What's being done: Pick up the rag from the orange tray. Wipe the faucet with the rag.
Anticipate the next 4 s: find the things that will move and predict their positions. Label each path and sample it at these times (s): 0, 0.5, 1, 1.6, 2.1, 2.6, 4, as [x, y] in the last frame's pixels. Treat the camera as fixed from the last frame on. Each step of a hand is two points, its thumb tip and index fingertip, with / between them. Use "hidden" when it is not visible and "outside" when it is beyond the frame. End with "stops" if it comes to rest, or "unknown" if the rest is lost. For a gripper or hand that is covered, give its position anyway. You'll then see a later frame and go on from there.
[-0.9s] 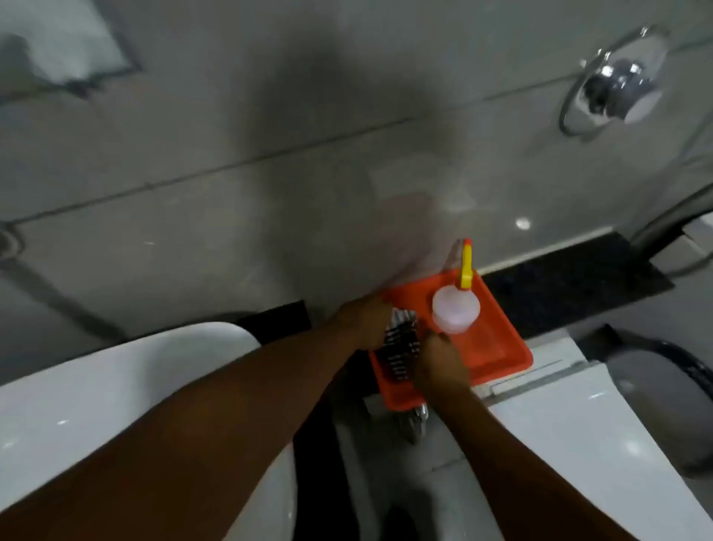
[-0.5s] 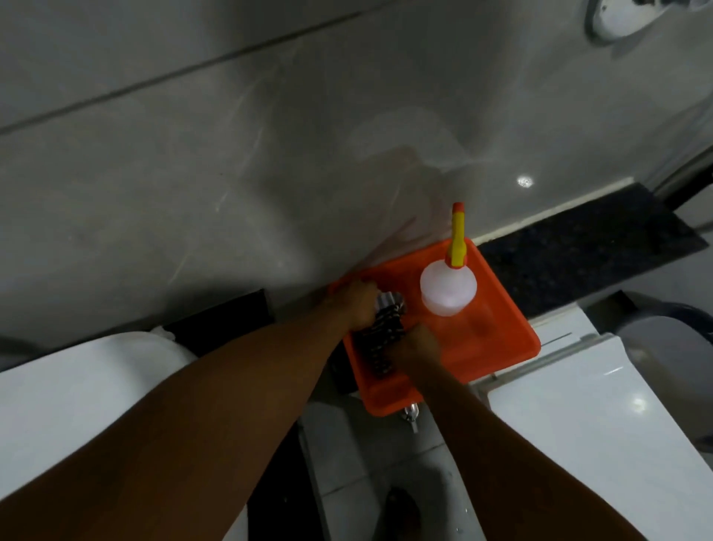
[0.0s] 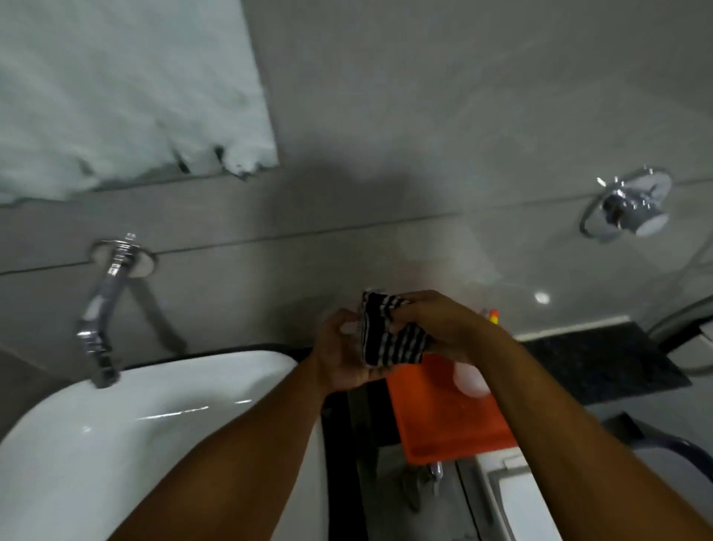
black and white checked rag: [391, 331] [131, 250] [118, 264] [114, 276] [118, 315] [104, 345] [127, 441]
left hand: [366, 316]/[392, 325] [61, 260]/[73, 235] [114, 262]/[136, 272] [131, 263]/[144, 279] [135, 333]/[105, 307] [116, 353]/[101, 342] [93, 411]/[139, 399]
right hand: [393, 330]/[381, 322] [168, 255]/[175, 242] [165, 252]/[160, 223] [203, 261]/[183, 207] [206, 264]/[185, 206] [209, 265]/[188, 206] [119, 408]/[131, 419]

